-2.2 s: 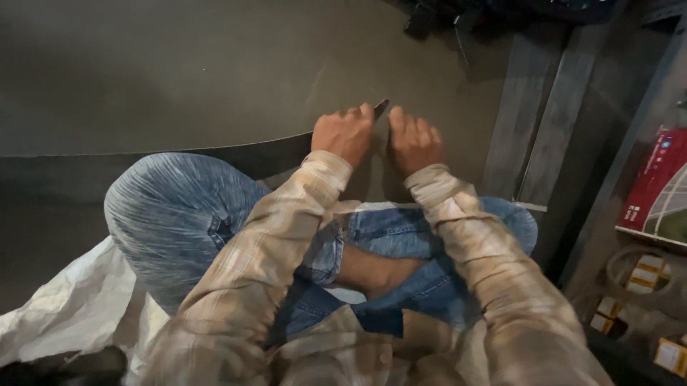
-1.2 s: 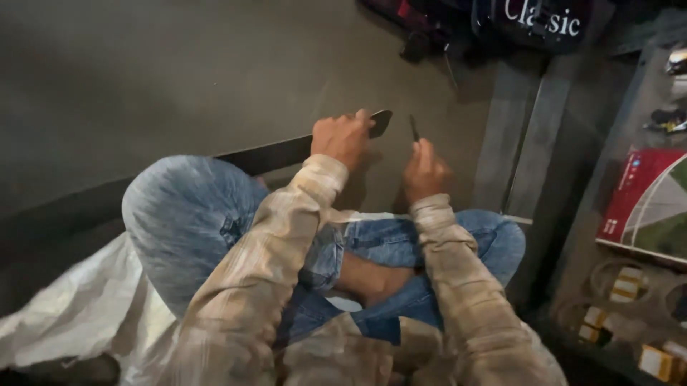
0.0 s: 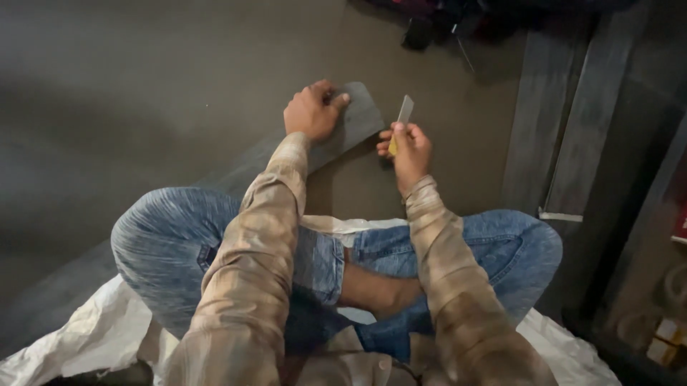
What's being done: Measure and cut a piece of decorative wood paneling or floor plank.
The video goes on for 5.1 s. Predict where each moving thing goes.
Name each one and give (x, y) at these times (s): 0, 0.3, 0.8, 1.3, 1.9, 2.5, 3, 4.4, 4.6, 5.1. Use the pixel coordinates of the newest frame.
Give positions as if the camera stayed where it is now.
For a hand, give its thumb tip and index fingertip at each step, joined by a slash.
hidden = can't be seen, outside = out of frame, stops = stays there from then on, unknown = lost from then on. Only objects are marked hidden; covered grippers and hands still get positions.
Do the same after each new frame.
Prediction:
long grey wood-look plank: (220, 180) (224, 179) (216, 169) (221, 166) (201, 178) (203, 180) (206, 182) (152, 246) (152, 248) (156, 242)
utility blade with yellow grip: (400, 123) (392, 119) (398, 109) (382, 112) (378, 111) (379, 111) (380, 114) hidden hidden hidden
left hand: (347, 97)/(333, 91) (352, 91)/(337, 84) (340, 77)/(336, 65) (351, 105)/(360, 81) (350, 107)/(361, 80) (354, 108)/(362, 80) (356, 105)/(363, 76) (376, 107)/(380, 78) (377, 109)/(381, 82) (379, 105)/(386, 72)
right hand: (400, 123)/(393, 126) (388, 123)/(386, 125) (396, 114)/(394, 109) (380, 120)/(383, 103) (377, 118)/(379, 100) (378, 118)/(381, 101) (378, 119)/(385, 101) (385, 126)/(407, 99) (384, 127)/(407, 99) (381, 129)/(402, 103)

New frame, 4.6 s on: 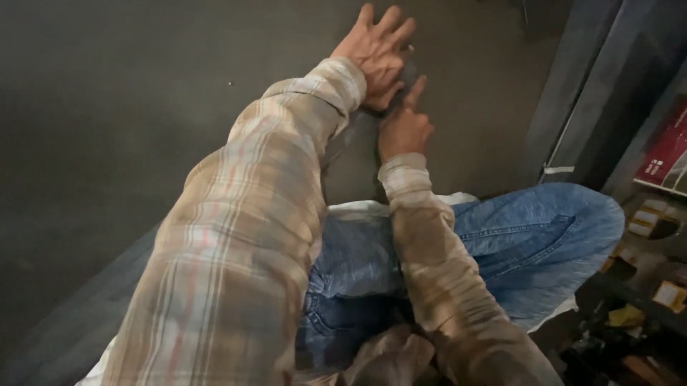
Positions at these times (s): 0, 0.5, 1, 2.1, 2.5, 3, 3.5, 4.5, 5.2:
long grey wood-look plank: (129, 281) (134, 274) (139, 267) (145, 250) (308, 154) (317, 157) (320, 151) (326, 144) (87, 270)
utility blade with yellow grip: hidden hidden hidden hidden (430, 124) (425, 119) (432, 104) (429, 135) (413, 152)
left hand: (393, 90)/(397, 53) (396, 85)/(406, 41) (402, 81)/(410, 44) (411, 75)/(425, 33) (388, 89)/(400, 37) (420, 110)/(419, 88) (429, 115)/(428, 88) (433, 87)/(426, 64) (440, 102)/(436, 70)
right hand: (397, 108)/(427, 76) (395, 112)/(422, 81) (394, 113)/(419, 87) (404, 117)/(428, 93) (438, 122)/(455, 109) (421, 135)/(414, 123) (417, 130)/(416, 133) (427, 119)/(437, 108) (439, 134)/(450, 133)

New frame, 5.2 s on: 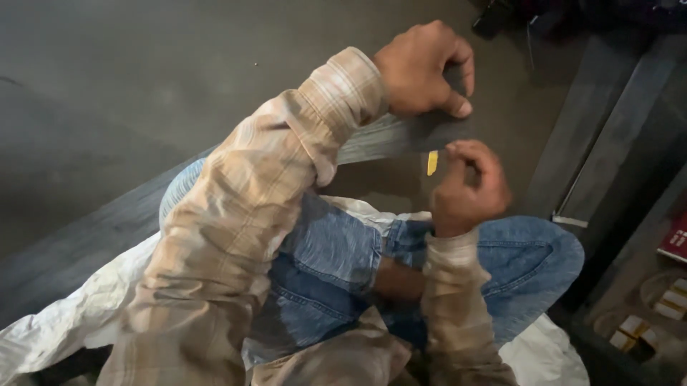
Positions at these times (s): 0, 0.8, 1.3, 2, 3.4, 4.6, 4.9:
long grey wood-look plank: (145, 204) (137, 215) (144, 198) (136, 202) (134, 212) (132, 197) (135, 200)
utility blade with yellow grip: (433, 159) (429, 154) (432, 162) (427, 157) (421, 160) (458, 133) (472, 135)
left hand: (462, 115)/(461, 88) (462, 88)/(456, 63) (468, 99)/(461, 77) (467, 101)/(460, 80) (465, 103)/(454, 81) (425, 110)/(416, 98) (429, 110)/(422, 101)
right hand: (458, 146)/(468, 145) (427, 160)/(446, 153) (453, 144)/(446, 137) (444, 139)/(439, 135) (429, 136)/(433, 135) (478, 142)/(462, 126) (459, 144)/(463, 138)

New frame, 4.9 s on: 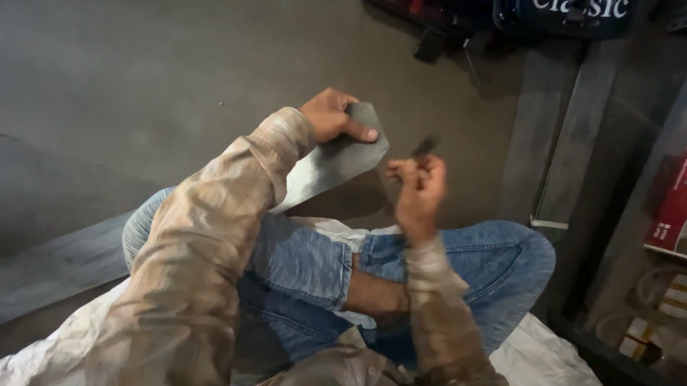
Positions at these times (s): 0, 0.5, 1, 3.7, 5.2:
long grey wood-look plank: (107, 249) (110, 256) (108, 260) (402, 191) (381, 139)
utility blade with yellow grip: (421, 153) (394, 154) hidden hidden (282, 55)
left hand: (374, 137)/(370, 129) (377, 133)/(376, 122) (378, 126)/(375, 121) (293, 116)/(285, 107) (310, 100)/(291, 78)
right hand: (410, 163)/(414, 157) (393, 154)/(401, 147) (378, 144)/(397, 129) (546, 233)/(545, 224) (303, 58)/(289, 47)

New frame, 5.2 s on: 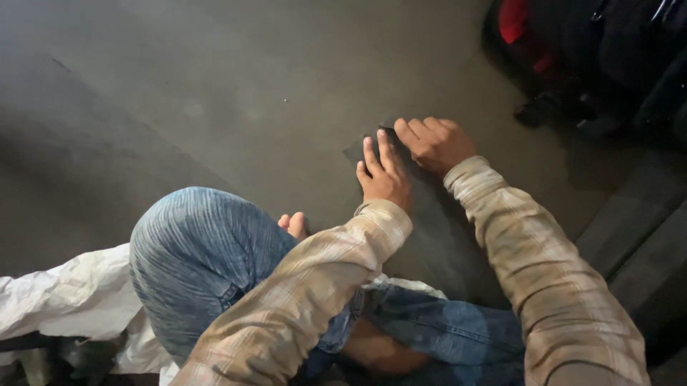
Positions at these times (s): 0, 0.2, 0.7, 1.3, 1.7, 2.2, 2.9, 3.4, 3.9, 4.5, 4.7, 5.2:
long grey wood-look plank: (456, 252) (458, 256) (462, 259) (456, 267) (459, 271) (463, 275) (423, 246) (418, 252) (470, 304) (478, 320) stops
utility blade with yellow grip: (391, 128) (394, 129) (400, 130) (419, 139) (420, 146) (423, 156) (451, 197) (479, 198) (525, 200) (490, 211) (478, 215) (526, 230)
left hand: (396, 173)/(386, 142) (397, 174)/(388, 142) (399, 174)/(391, 143) (401, 175)/(392, 144) (402, 175)/(392, 147) (403, 178)/(395, 151) (401, 170)/(391, 151) (413, 178)/(404, 175) (437, 219)/(431, 210) (446, 254)/(451, 240) (448, 258)/(449, 247) (450, 259)/(452, 246)
right hand: (412, 139)/(403, 124) (412, 139)/(406, 123) (418, 139)/(413, 124) (432, 151)/(431, 145) (433, 158)/(431, 154) (432, 164)/(435, 163) (448, 193)/(439, 190) (447, 202)/(449, 191) (504, 205)/(499, 221) (479, 226)/(509, 226) (469, 250)/(489, 246) (495, 241)/(532, 231)

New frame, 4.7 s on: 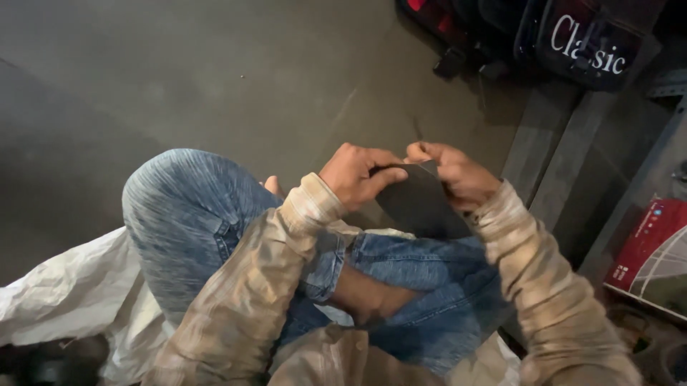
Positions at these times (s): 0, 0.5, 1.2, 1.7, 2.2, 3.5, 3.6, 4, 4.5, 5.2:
long grey wood-look plank: (435, 218) (436, 215) (433, 218) (417, 216) (413, 231) (436, 231) (431, 227) (498, 229) (513, 236) (515, 241)
utility blade with yellow grip: (419, 139) (453, 140) (466, 141) (420, 181) (393, 211) (501, 155) (473, 179) (392, 196) (409, 192) (395, 210)
left hand: (402, 173)/(402, 169) (403, 171)/(404, 165) (401, 167)/(401, 162) (393, 156)/(388, 157) (389, 159)/(384, 159) (385, 185)/(382, 171) (378, 192)/(368, 188) (383, 213)/(373, 214) (377, 226)/(370, 221) (383, 225)/(373, 225)
right hand: (417, 168)/(431, 162) (434, 154)/(458, 140) (437, 165)/(460, 160) (420, 153)/(433, 172) (400, 180)/(409, 191) (476, 160)/(479, 171) (475, 182)/(465, 187) (408, 214)/(412, 201) (424, 212)/(424, 204) (414, 229)/(414, 212)

